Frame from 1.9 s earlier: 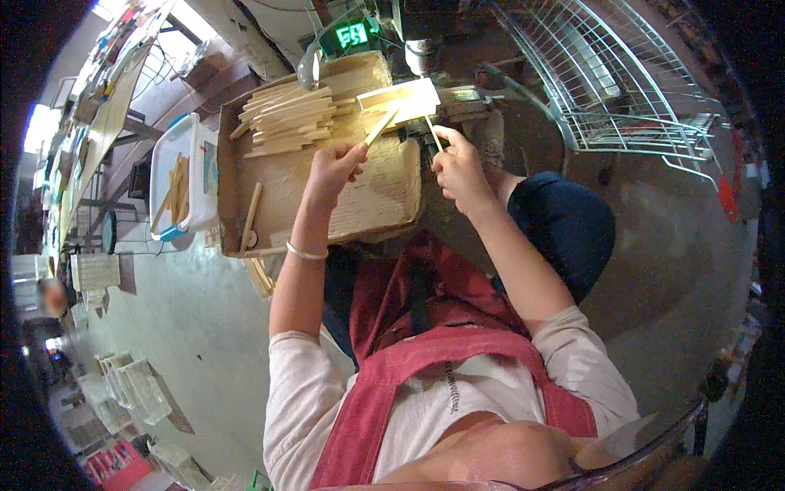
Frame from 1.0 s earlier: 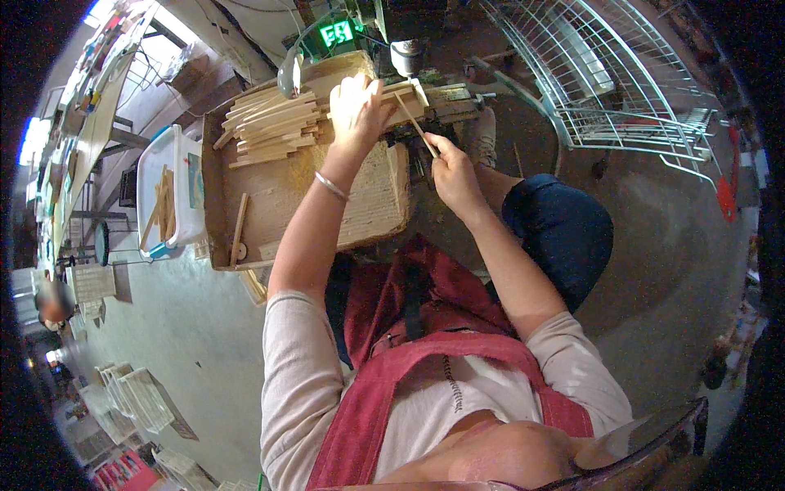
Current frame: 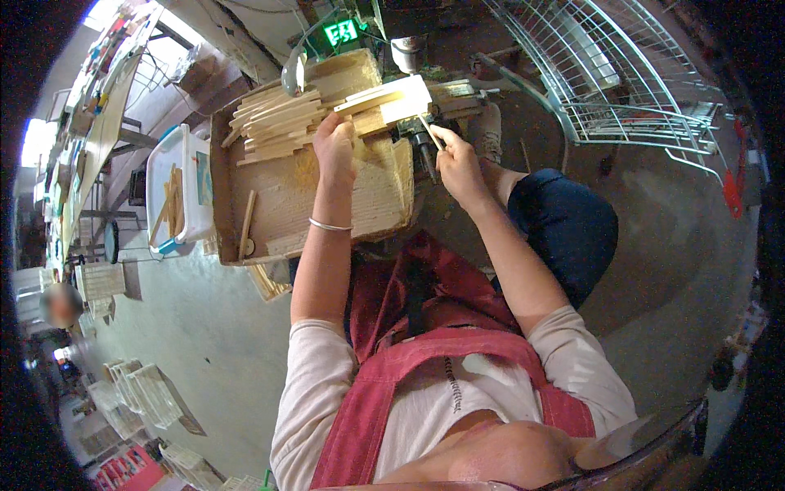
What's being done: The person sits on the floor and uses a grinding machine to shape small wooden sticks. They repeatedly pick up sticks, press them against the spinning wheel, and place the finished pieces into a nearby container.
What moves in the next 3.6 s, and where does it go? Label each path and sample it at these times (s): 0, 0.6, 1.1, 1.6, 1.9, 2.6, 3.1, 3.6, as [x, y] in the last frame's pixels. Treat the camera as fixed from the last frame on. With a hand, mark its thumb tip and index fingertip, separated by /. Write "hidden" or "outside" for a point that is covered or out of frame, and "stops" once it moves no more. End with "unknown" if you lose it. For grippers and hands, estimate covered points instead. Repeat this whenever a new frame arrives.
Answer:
long thin bamboo stick: [430, 133] [423, 119] [516, 98] hidden hidden hidden hidden [592, 38]
left hand: [350, 121]/[353, 121] [395, 95]/[396, 94] [400, 97]/[399, 95] [409, 95]/[405, 96] [405, 97]/[400, 98] [409, 94]/[402, 99] [404, 96]/[401, 97] [402, 96]/[401, 97]
right hand: [442, 150]/[433, 132] [442, 149]/[432, 130] [519, 148]/[514, 126] outside outside outside outside [551, 40]/[551, 69]

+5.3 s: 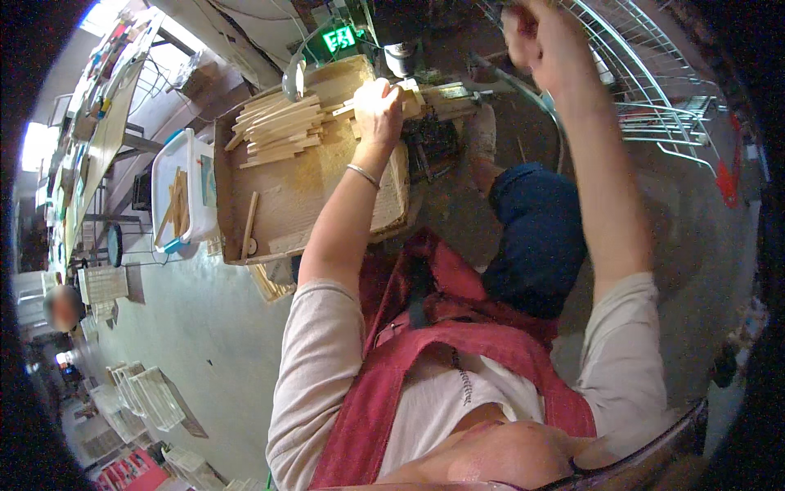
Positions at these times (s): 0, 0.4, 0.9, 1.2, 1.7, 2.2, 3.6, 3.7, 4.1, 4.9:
long thin bamboo stick: hidden [556, 37] [548, 40] [545, 39] [530, 50] [450, 101] [437, 153] [431, 147] [432, 148] [421, 165]
bunch of flat bamboo slats: [367, 102] [384, 102] [382, 107] [379, 130] [283, 163] [172, 208] [182, 187] [179, 189] [176, 197] hidden
left hand: [405, 96]/[401, 96] [380, 124]/[371, 104] [370, 126]/[364, 114] [361, 146]/[369, 145] [282, 194]/[292, 187] [164, 209]/[159, 210] [177, 192]/[176, 188] [185, 199]/[186, 195] [212, 205]/[211, 198] [275, 149]/[278, 132]
right hand: outside [517, 50]/[500, 49] [511, 53]/[496, 56] [509, 54]/[494, 58] [528, 61]/[514, 69] [470, 134]/[459, 129] [432, 161]/[432, 154] [427, 157]/[426, 150] [430, 164]/[426, 153] [429, 171]/[419, 165]

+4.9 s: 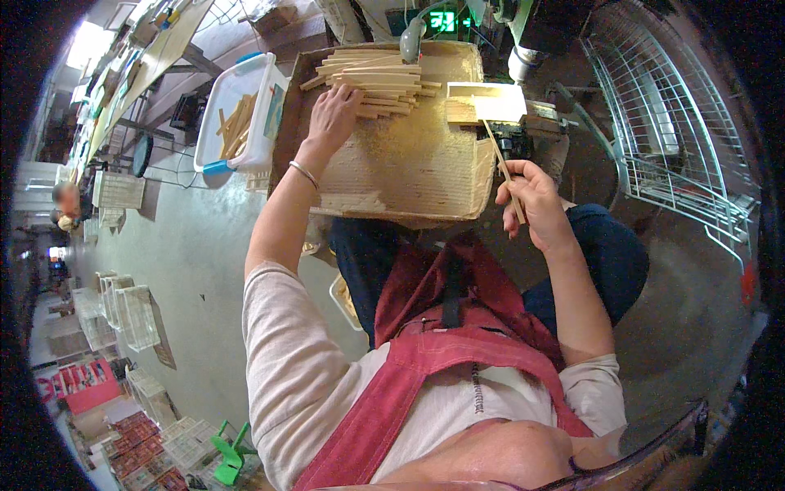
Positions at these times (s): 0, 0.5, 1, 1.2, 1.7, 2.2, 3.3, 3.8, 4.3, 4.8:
long thin bamboo stick: [504, 169] [519, 170] [507, 165] [517, 156] [482, 118] [498, 138] [524, 144] [513, 134] [516, 139] [491, 141]
bunch of flat bamboo slats: [370, 110] [372, 116] [369, 104] [341, 68] [453, 202] [475, 210] [491, 204] [487, 204] [460, 194] [425, 189]
left hand: [349, 108]/[357, 92] [351, 111]/[358, 105] [348, 107]/[350, 97] [333, 92]/[332, 84] [450, 183]/[468, 184] [468, 190]/[482, 194] [488, 221]/[496, 227] [490, 223]/[497, 225] [463, 214]/[472, 214] [430, 210]/[440, 207]
right hand: [511, 178]/[501, 169] [523, 177]/[517, 167] [503, 179]/[497, 166] [513, 165]/[510, 152] [480, 156]/[477, 169] [488, 173]/[492, 188] [506, 165]/[511, 176] [509, 161]/[505, 169] [510, 167]/[509, 145] [495, 161]/[490, 140]

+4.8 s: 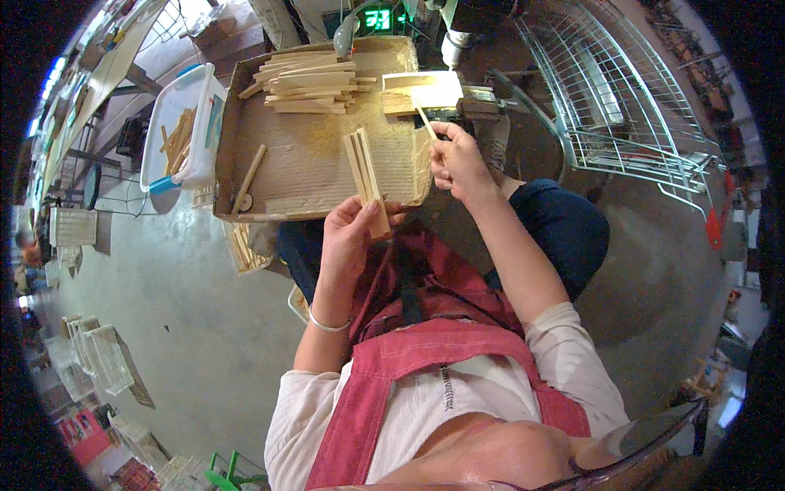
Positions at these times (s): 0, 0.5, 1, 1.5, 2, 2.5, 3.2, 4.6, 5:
long thin bamboo stick: [429, 128] [445, 126] [460, 127] [449, 115] [452, 114] [455, 126] [456, 127] [607, 87] hidden
bunch of flat bamboo slats: [367, 182] [373, 180] [403, 101] [409, 85] [406, 83] [396, 85] [398, 84] [402, 84] [406, 81]
left hand: [374, 202]/[384, 198] [379, 202]/[388, 199] [387, 110]/[377, 113] [409, 94]/[397, 79] [422, 89]/[417, 71] [365, 101]/[357, 90] [375, 96]/[363, 81] [439, 87]/[430, 90] [441, 88]/[434, 90]
right hand: [435, 146]/[428, 127] [438, 145]/[435, 125] [467, 148]/[462, 126] [460, 145]/[456, 127] [461, 146]/[455, 128] [459, 145]/[453, 127] [460, 144]/[454, 125] [601, 83]/[598, 118] outside

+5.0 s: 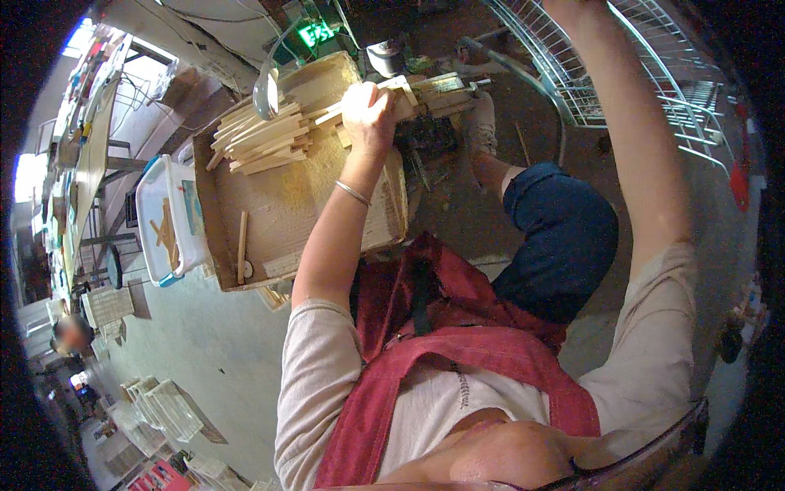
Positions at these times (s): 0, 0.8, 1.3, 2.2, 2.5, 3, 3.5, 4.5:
long thin bamboo stick: hidden hidden hidden [564, 36] [522, 37] [489, 26] [465, 59] [417, 128]
machine lever with black handle: hidden hidden hidden [517, 45] [490, 49] [466, 35] hidden hidden
left hand: [393, 98]/[386, 105] [386, 102]/[383, 106] [385, 103]/[383, 105] [391, 101]/[385, 105] [386, 102]/[385, 104] [384, 104]/[385, 104] [385, 105]/[385, 101] [320, 112]/[323, 123]

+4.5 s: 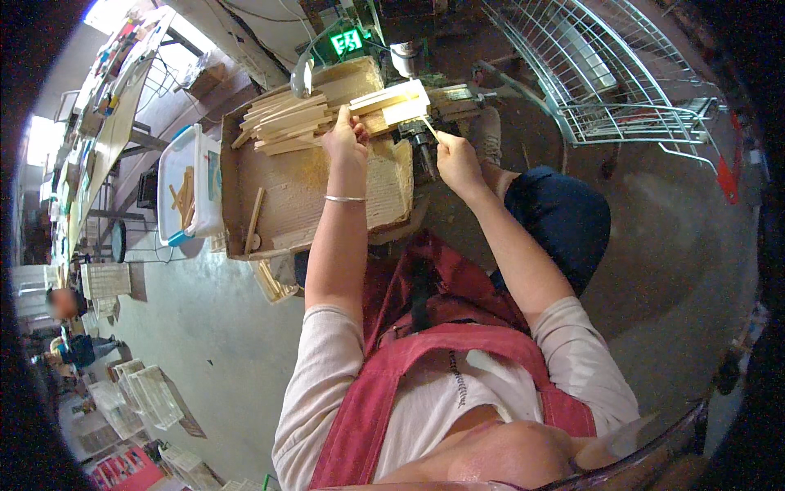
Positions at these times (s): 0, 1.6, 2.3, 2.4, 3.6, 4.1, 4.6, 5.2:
bunch of flat bamboo slats: [380, 102] [387, 164] [352, 178] [354, 176] [381, 118] [379, 102] [381, 100] [374, 103]
left hand: [346, 105]/[347, 115] [392, 208]/[390, 195] [352, 210]/[359, 203] [352, 210]/[359, 203] [367, 125]/[368, 138] [361, 110]/[348, 109] [405, 103]/[389, 91] [369, 114]/[342, 107]
right hand: [441, 140]/[439, 136] [393, 147]/[389, 146] [437, 170]/[440, 141] [437, 168]/[439, 139] [445, 150]/[434, 131] stops

